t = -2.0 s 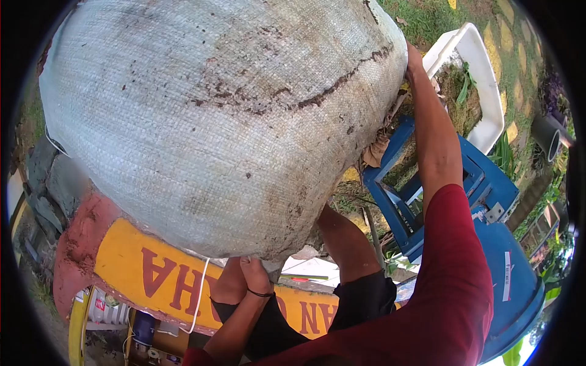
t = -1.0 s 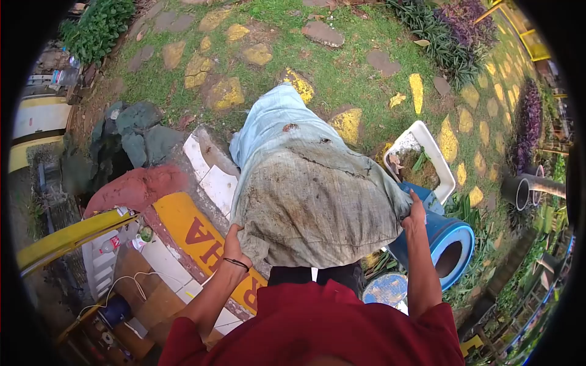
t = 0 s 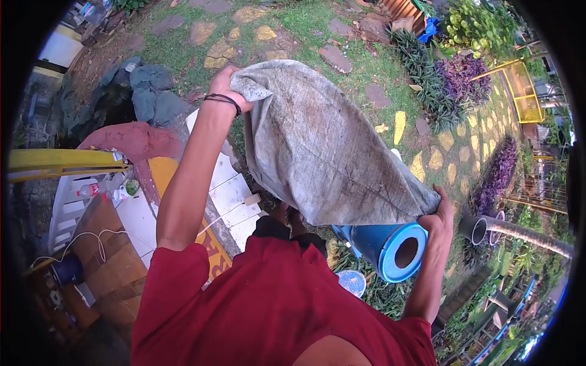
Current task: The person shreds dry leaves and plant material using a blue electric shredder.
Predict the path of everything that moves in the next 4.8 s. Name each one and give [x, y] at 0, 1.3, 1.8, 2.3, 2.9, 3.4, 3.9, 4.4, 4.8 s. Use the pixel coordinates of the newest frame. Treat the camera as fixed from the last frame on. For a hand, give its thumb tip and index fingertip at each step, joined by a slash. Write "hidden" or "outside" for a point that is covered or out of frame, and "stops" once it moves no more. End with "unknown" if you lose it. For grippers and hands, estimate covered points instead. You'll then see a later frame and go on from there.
light blue woven sack: [325, 151] [331, 154] [327, 156] [304, 144] [298, 146] [285, 88] [276, 91] [285, 87] [284, 90]
left hand: [242, 64]/[252, 62] [285, 28]/[290, 30] [276, 23]/[277, 25] [245, 42]/[254, 40] [237, 40]/[239, 43] [159, 21]/[161, 19] [186, 78]/[192, 76] [276, 116]/[274, 109] [234, 92]/[237, 98]
right hand: [433, 184]/[425, 183] [453, 165]/[440, 162] [445, 164]/[432, 161] [409, 143]/[399, 143] [414, 130]/[404, 130] outside [256, 53]/[254, 61] [255, 72]/[258, 79] [221, 88]/[228, 95]

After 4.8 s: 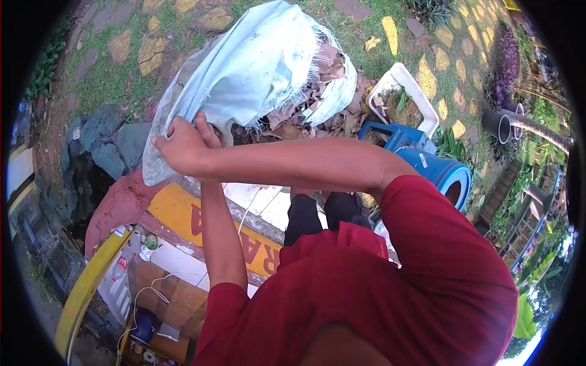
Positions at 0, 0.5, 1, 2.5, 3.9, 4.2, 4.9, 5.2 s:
light blue woven sack: [247, 73] [231, 56] [232, 60] [282, 84] [286, 97] [285, 92] stops
bunch of dry brown leaves: hidden hidden hidden [293, 114] [283, 117] [297, 126] [293, 156] [304, 155]
left hand: [180, 122]/[189, 123] [160, 113]/[168, 124] [169, 101]/[174, 111] [266, 93]/[268, 83] [258, 87]/[255, 84] [261, 82]/[258, 80] [262, 82]/[260, 80] [265, 89]/[267, 89]
right hand: [157, 137]/[175, 134] [322, 85]/[337, 89] [322, 66]/[314, 64] [286, 113]/[297, 101] [274, 130]/[263, 116] [287, 144]/[279, 127] [303, 166]/[291, 161] [320, 174]/[305, 164]

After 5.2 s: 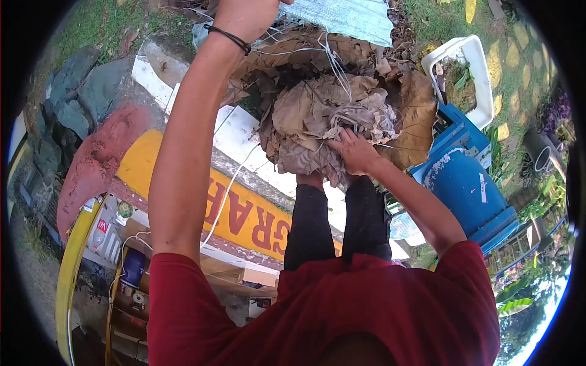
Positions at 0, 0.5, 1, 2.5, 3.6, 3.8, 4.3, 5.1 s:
light blue woven sack: [330, 16] outside stops
bunch of dry brown leaves: [330, 124] [352, 116] [360, 125] [357, 112] stops
left hand: [276, 3]/[278, 1] [255, 66]/[281, 64] [370, 269]/[378, 268] [307, 260]/[308, 251] [287, 226]/[290, 223] [275, 223]/[283, 217] [282, 227]/[289, 223] [305, 230]/[311, 228]
right hand: [348, 163]/[329, 141] [378, 157]/[360, 121] [390, 202]/[398, 161] [386, 292]/[390, 277] [424, 286]/[428, 270] [429, 281]/[433, 265] [415, 252]/[450, 207] outside

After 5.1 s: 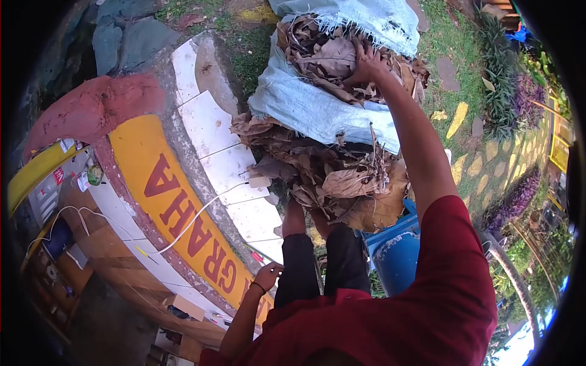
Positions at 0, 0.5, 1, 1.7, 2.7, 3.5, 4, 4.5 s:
bunch of dry brown leaves: [341, 59] [334, 68] [347, 85] [455, 102] [464, 302] [472, 328] outside outside
left hand: [278, 268]/[282, 268] [284, 243]/[291, 242] [281, 262]/[288, 261] [275, 258]/[281, 258] [372, 255]/[378, 252] [478, 353]/[469, 346] outside outside
right hand: [344, 83]/[355, 35] [339, 87]/[350, 55] [355, 108]/[364, 82] [490, 172]/[501, 142] [465, 346]/[465, 332] [473, 359]/[471, 344] outside outside

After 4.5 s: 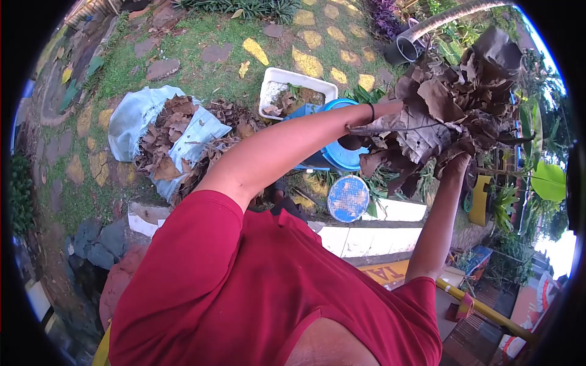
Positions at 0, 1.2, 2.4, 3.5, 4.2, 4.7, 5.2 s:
bunch of dry brown leaves: [440, 114] [426, 127] [415, 132] [423, 118] [376, 99] [365, 117] [368, 111]
left hand: [409, 119]/[415, 104] [399, 135]/[406, 121] [385, 144]/[395, 128] [389, 136]/[400, 121] [355, 121]/[362, 107] [349, 129]/[354, 115] [370, 138]/[367, 118]
right hand: [459, 140]/[457, 120] [440, 138]/[438, 131] [433, 137]/[431, 130] [443, 133]/[440, 125] [380, 116]/[383, 111] [362, 139]/[361, 131] [355, 137]/[355, 128]

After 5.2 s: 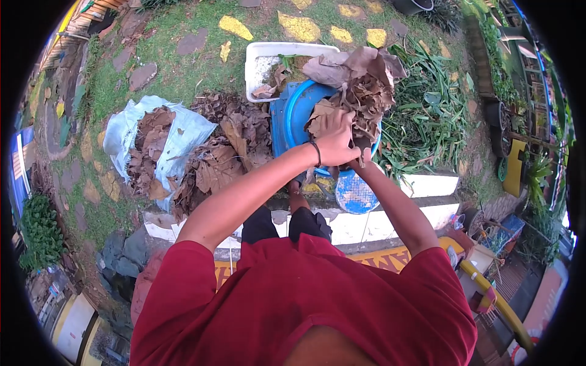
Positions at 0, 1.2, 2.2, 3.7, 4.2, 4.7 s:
bunch of dry brown leaves: [357, 96] [347, 96] [356, 108] [337, 107] [335, 112] [340, 127]
left hand: [357, 146]/[352, 113] [337, 138]/[329, 132] [336, 142]/[336, 139] [349, 175]/[362, 171] [334, 143]/[334, 135] [319, 115]/[328, 108]
right hand: [344, 135]/[345, 119] [355, 133]/[354, 120] [382, 120]/[393, 92] [358, 112]/[360, 94] [360, 147]/[356, 144] [323, 130]/[318, 119]

